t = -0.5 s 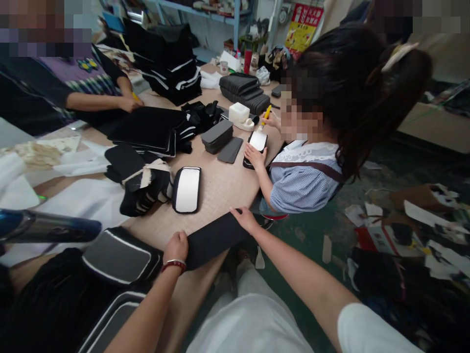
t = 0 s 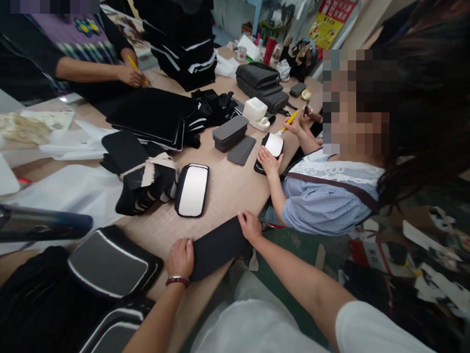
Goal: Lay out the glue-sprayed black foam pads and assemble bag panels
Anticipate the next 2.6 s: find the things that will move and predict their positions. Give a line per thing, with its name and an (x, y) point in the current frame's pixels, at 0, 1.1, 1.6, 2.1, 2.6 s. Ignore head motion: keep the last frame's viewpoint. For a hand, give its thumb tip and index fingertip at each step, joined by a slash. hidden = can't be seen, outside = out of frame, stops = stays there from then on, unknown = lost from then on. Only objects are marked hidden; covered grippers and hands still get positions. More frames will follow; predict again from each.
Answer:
stack of black panels with grey foam pads: (218, 246) (235, 302) (201, 239) (201, 252) (199, 258)
left hand: (191, 242)/(192, 243) (217, 348)/(220, 308) (187, 279)/(190, 250) (175, 284)/(166, 275) (151, 337)/(158, 323)
right hand: (239, 215)/(241, 216) (277, 298)/(242, 262) (246, 241)/(225, 234) (231, 231)/(237, 219) (172, 250)/(180, 243)

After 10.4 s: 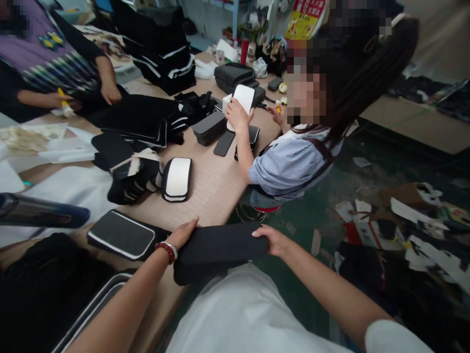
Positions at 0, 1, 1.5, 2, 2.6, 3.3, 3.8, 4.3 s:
stack of black panels with grey foam pads: (220, 249) (118, 240) (126, 238) stops
stack of black panels with grey foam pads: hidden hidden outside outside outside outside (190, 273) (230, 252)
right hand: (255, 235)/(247, 232) (130, 272)/(91, 282) (80, 340)/(55, 319) outside/(38, 337) outside unknown

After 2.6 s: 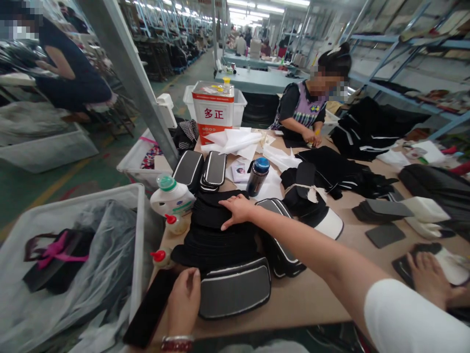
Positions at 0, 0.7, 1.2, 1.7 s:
stack of black panels with grey foam pads: (219, 209) (227, 243) (370, 349) outside
right hand: (223, 230)/(220, 203) (293, 275)/(269, 234) outside outside

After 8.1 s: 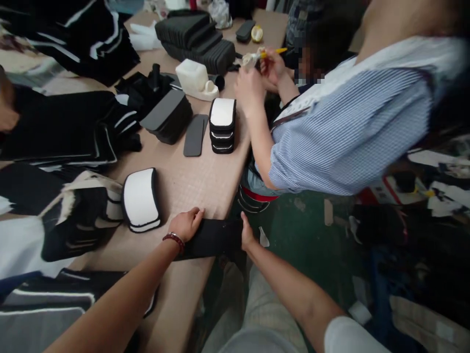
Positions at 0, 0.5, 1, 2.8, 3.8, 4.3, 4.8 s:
stack of black panels with grey foam pads: (211, 238) (203, 261) (203, 216) (197, 264) (146, 265) hidden outside
left hand: (203, 212)/(198, 219) (171, 222)/(178, 234) (164, 268)/(165, 262) (152, 263)/(175, 261) (65, 268)/(106, 249) outside outside

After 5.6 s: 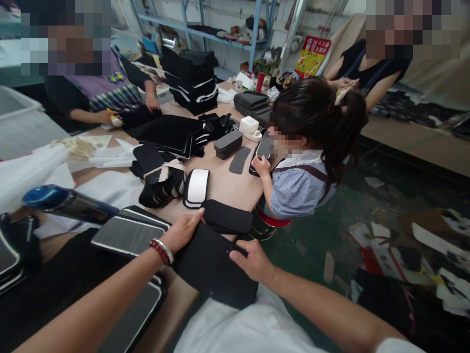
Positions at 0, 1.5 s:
stack of black panels with grey foam pads: (214, 265) (245, 290)
left hand: (206, 214)/(206, 231) (233, 250)/(225, 265)
right hand: (231, 258)/(247, 264) (251, 254)/(262, 269)

